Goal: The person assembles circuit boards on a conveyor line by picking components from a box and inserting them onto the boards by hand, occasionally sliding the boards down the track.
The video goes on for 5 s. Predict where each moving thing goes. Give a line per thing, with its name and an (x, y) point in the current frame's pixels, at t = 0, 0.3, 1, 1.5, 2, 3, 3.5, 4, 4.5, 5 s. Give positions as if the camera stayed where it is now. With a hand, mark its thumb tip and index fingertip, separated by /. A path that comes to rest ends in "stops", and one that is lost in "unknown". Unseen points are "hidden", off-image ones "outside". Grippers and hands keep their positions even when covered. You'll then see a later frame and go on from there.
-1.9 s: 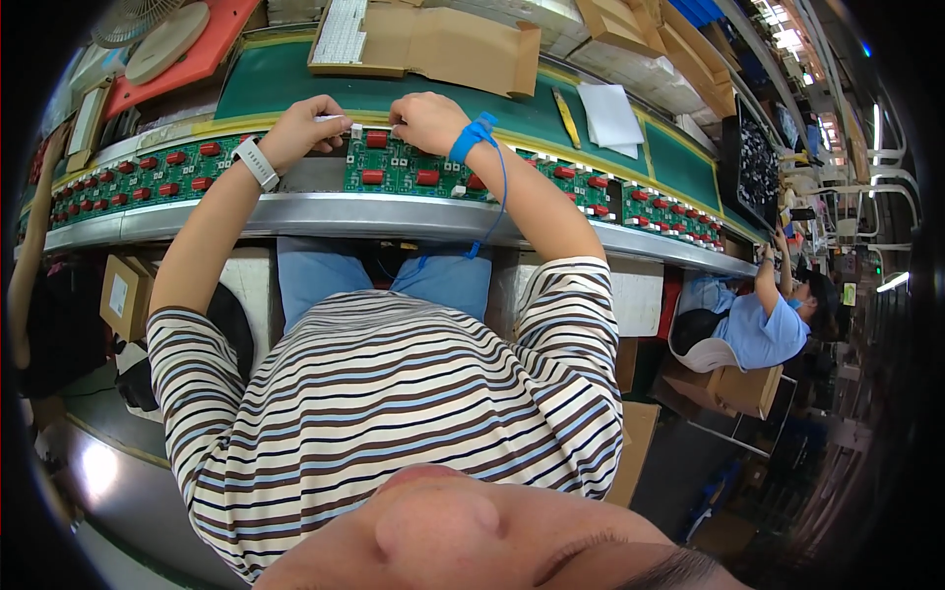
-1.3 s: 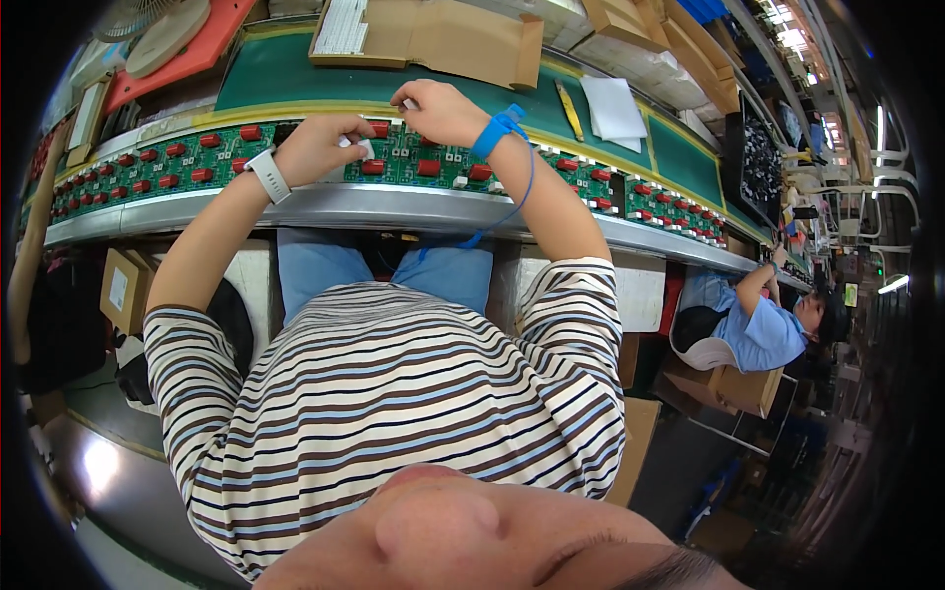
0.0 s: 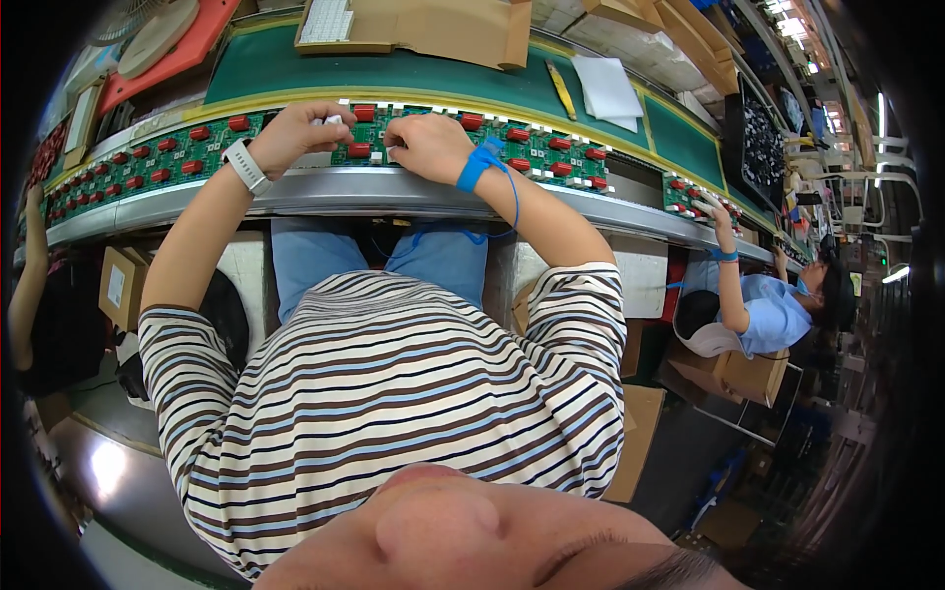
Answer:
green circuit board panel with red capacitors: (495, 145) (495, 145) (495, 145) (495, 145) (495, 145) (495, 145) (471, 137) (494, 145) (475, 136) (475, 136)
green circuit board panel with red capacitors: (156, 159) (156, 159) (156, 159) (156, 159) (156, 159) (156, 159) (174, 163) (183, 158) (184, 160) (161, 166)
handful of small white connectors: (332, 121) (321, 128) (324, 151) (327, 152) (327, 155) (232, 147) hidden hidden hidden (178, 137)
left hand: (347, 123)/(354, 118) (326, 123)/(339, 117) (329, 157)/(330, 144) (332, 155)/(332, 144) (332, 163)/(336, 147) (249, 144)/(249, 127) (113, 188)/(108, 193) (131, 177)/(127, 179) (129, 180)/(129, 175) (173, 106)/(200, 101)
right hand: (395, 151)/(391, 145) (393, 150)/(390, 143) (395, 162)/(393, 152) (435, 138)/(423, 130) (440, 155)/(429, 142) (376, 170)/(367, 145) (307, 190)/(319, 168) (384, 153)/(398, 141) (333, 97)/(342, 92) (179, 139)/(179, 127)

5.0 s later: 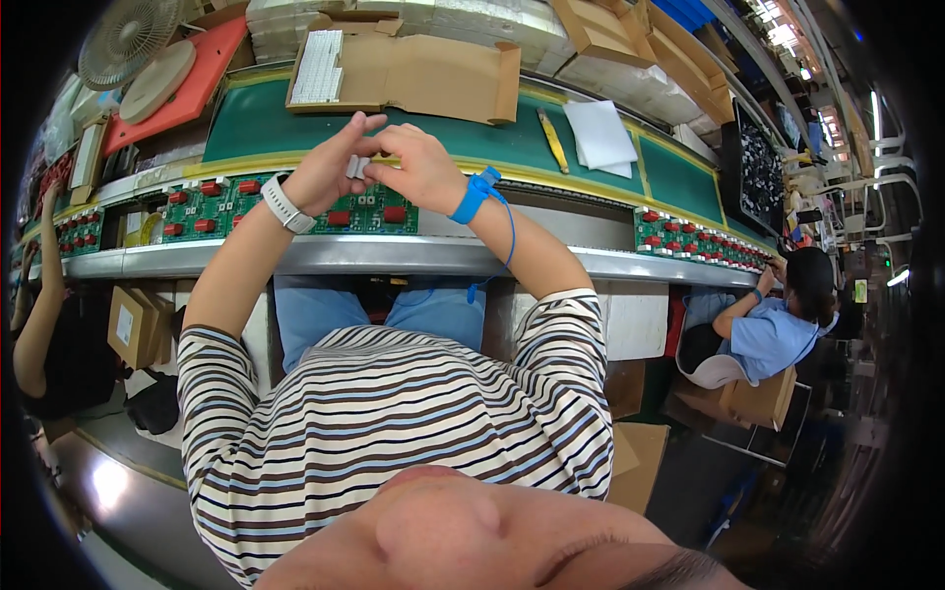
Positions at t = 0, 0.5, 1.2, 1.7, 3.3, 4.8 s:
handful of small white connectors: (357, 168) (372, 132) (372, 162) (377, 165) hidden hidden
row of white connectors: hidden hidden hidden hidden (351, 85) (323, 161)
left hand: (362, 116)/(388, 123) (376, 136)/(387, 122) (374, 163)/(375, 156) (380, 170)/(379, 163) (335, 87)/(344, 85) (325, 165)/(327, 156)
right hand: (368, 173)/(363, 153) (419, 167)/(419, 159) (416, 177)/(420, 161) (415, 167)/(421, 154) (349, 105)/(358, 63) (369, 168)/(373, 160)

